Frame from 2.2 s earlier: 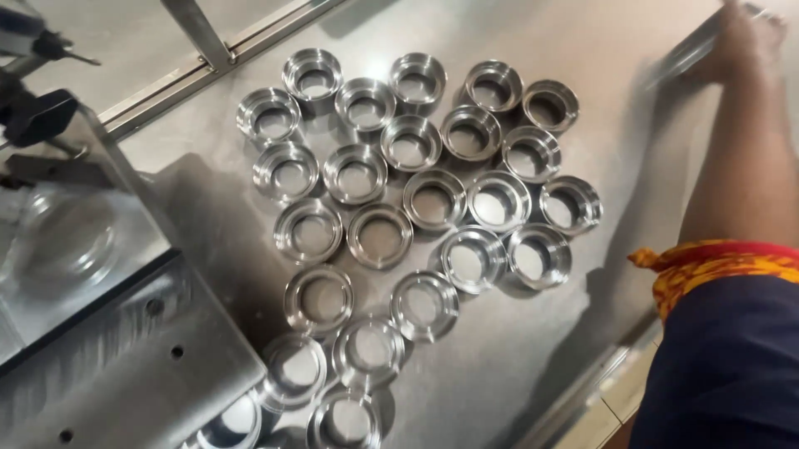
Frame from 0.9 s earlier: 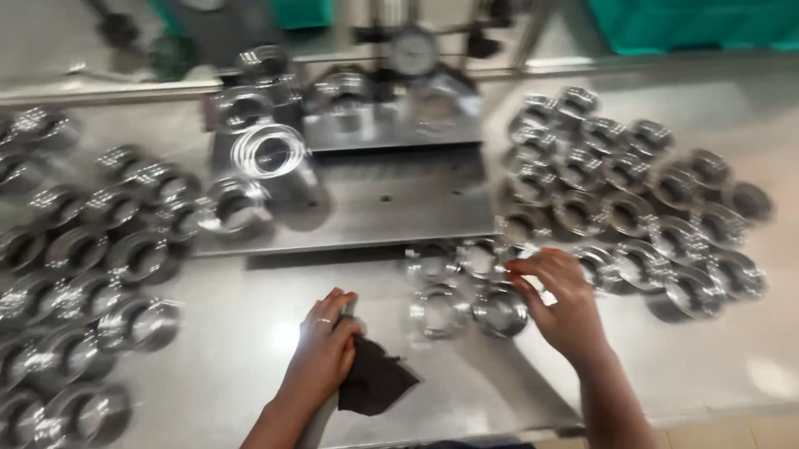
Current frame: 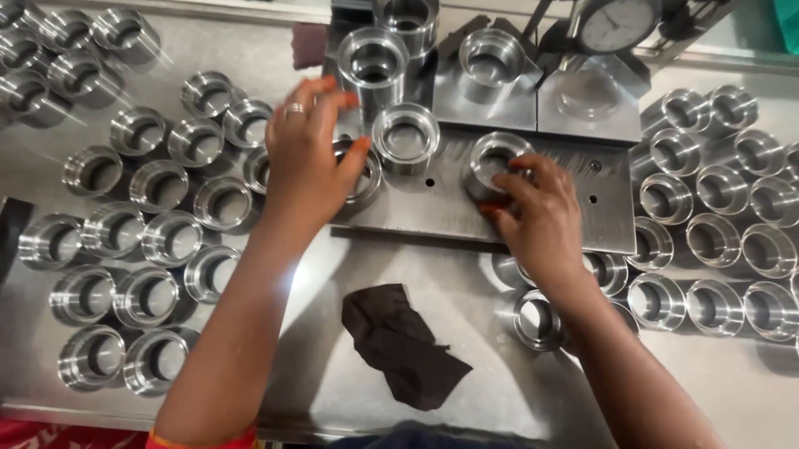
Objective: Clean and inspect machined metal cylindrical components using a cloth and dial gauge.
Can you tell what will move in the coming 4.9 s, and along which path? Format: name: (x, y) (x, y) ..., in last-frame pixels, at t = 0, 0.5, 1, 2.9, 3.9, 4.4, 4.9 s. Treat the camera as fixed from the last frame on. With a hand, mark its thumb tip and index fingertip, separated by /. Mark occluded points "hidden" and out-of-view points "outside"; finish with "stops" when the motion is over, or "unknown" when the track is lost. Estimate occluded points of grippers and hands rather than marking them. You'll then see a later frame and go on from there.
machined steel ring: (497, 166) (493, 173) (457, 154) stops
machined steel ring: (372, 62) (372, 62) (372, 62) hidden (475, 172) (434, 200) (366, 240)
left hand: (365, 145)/(353, 106) (317, 185)/(284, 152) (341, 169)/(309, 141) (327, 163)/(300, 137) (340, 168)/(307, 137) (341, 166)/(315, 138) (328, 168)/(301, 145)

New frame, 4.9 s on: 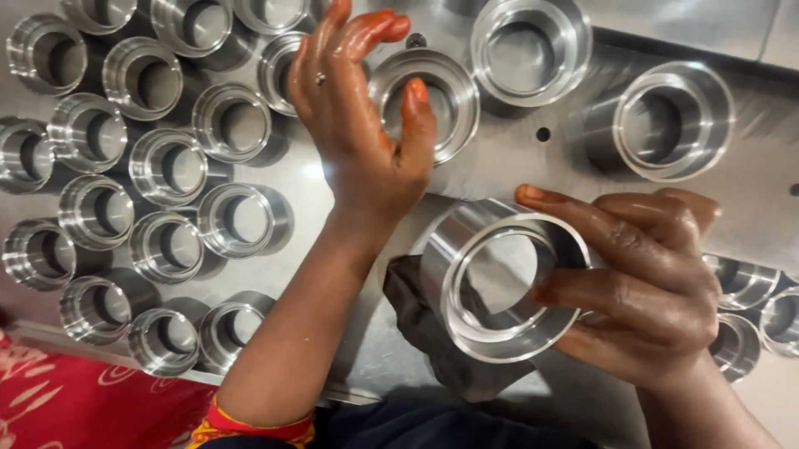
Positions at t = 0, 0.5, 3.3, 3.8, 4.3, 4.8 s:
machined steel ring: (668, 122) (668, 122) (668, 122) (668, 122) (668, 122) (636, 17)
machined steel ring: (507, 283) (561, 39) hidden hidden hidden hidden
machined steel ring: (423, 107) (423, 107) (423, 107) (423, 107) (420, 23) (446, 53)
left hand: (421, 82)/(381, 33) (430, 73)/(395, 11) outside (438, 48)/outside (477, 105)/(378, 7) (495, 131)/(416, 19)
right hand: (508, 320)/(543, 284) (545, 128)/(590, 80) outside (691, 156)/(699, 171) (666, 151)/(661, 159) (630, 124)/(685, 77)

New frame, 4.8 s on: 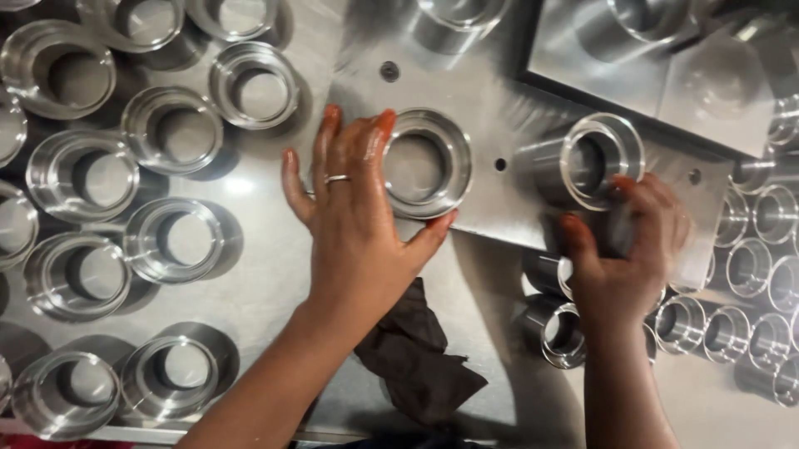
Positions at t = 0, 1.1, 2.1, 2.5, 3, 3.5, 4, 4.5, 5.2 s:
machined steel ring: (594, 162) (595, 176) (577, 219) (558, 260) (525, 270) (531, 278) (519, 268) (512, 264) (509, 262)
left hand: (454, 219)/(385, 116) (454, 220)/(396, 130) (454, 225)/(410, 149) (480, 269)/(486, 208) (534, 365)/(507, 315) (522, 363)/(510, 315) (434, 251)/(469, 246) (429, 247)/(470, 224) (427, 254)/(470, 237)
right hand: (569, 220)/(616, 190) (549, 214)/(585, 202) (511, 240)/(698, 206) (512, 313)/(693, 234) (486, 335)/(523, 208) (476, 310)/(560, 214) (484, 329)/(559, 215) (494, 332)/(557, 212) (494, 336)/(556, 211)

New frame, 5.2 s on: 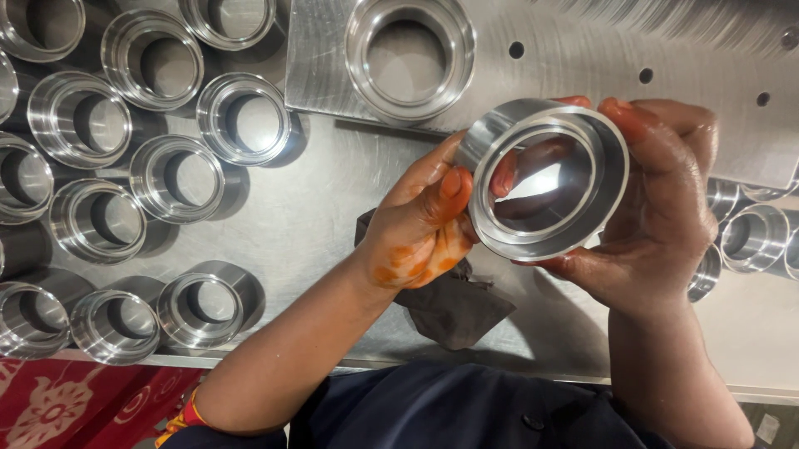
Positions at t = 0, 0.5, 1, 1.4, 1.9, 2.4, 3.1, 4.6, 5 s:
machined steel ring: (544, 180) (543, 208) (599, 226) (576, 212) (568, 220) (554, 221) (563, 243) (529, 228) (528, 221)
left hand: (443, 173)/(499, 155) (573, 312)/(531, 143) (578, 337)/(540, 125) (588, 283)/(591, 233) (555, 283)/(581, 263) (515, 275)/(564, 247) (521, 298)/(565, 274) (495, 233)/(511, 156) (542, 273)/(523, 247)
right hand: (521, 264)/(608, 108) (652, 202)/(522, 190) (732, 240)/(563, 194) (508, 276)/(615, 160) (654, 168)/(559, 168) (620, 152)/(556, 160) (634, 182)/(582, 169) (614, 244)/(544, 242) (480, 299)/(568, 159)

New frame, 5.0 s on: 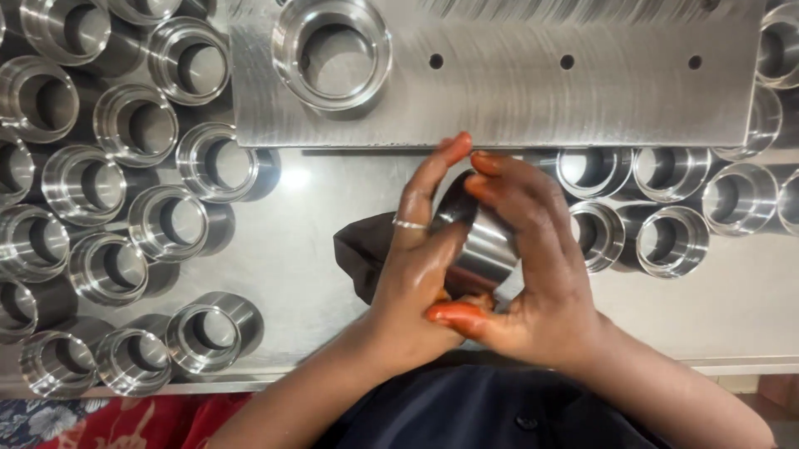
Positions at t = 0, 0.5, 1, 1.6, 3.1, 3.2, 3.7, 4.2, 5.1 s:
machined steel ring: (477, 237) (486, 246) (487, 247) (493, 250) (476, 268) (473, 269) (461, 283) outside outside
left hand: (506, 282)/(484, 261) (465, 296)/(471, 282) (492, 290)/(486, 278) (476, 303)/(496, 272) (542, 363)/(435, 189) (542, 365)/(411, 184) (513, 353)/(409, 178) (417, 30)/outside outside
right hand: (442, 316)/(493, 177) (521, 214)/(450, 188) (525, 188)/(446, 202) (533, 204)/(465, 191) (561, 193)/(446, 198) (566, 197)/(455, 202) (583, 258)/(462, 224) (501, 261)/(483, 225) (456, 324)/(448, 302)

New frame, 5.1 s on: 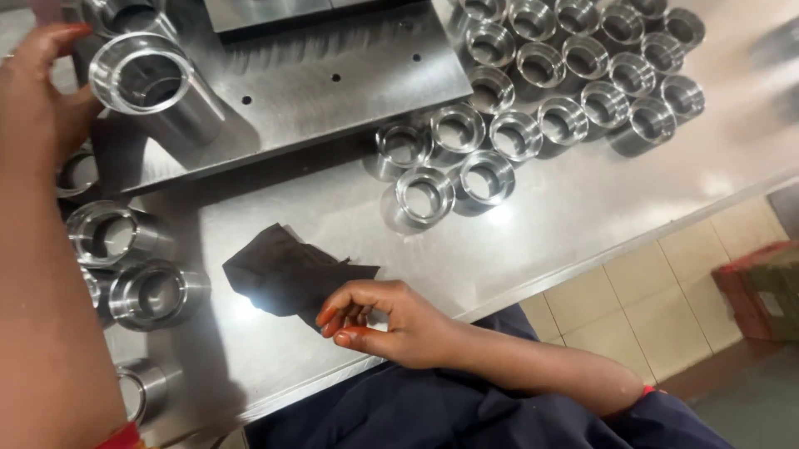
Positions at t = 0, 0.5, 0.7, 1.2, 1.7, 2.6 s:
machined steel ring: (125, 15) (68, 47) (39, 63) outside outside outside
left hand: (109, 84)/(84, 42) (89, 16)/(86, 17) (131, 35)/(112, 15) (112, 154)/(15, 164) (152, 144)/(37, 149) (193, 67)/outside

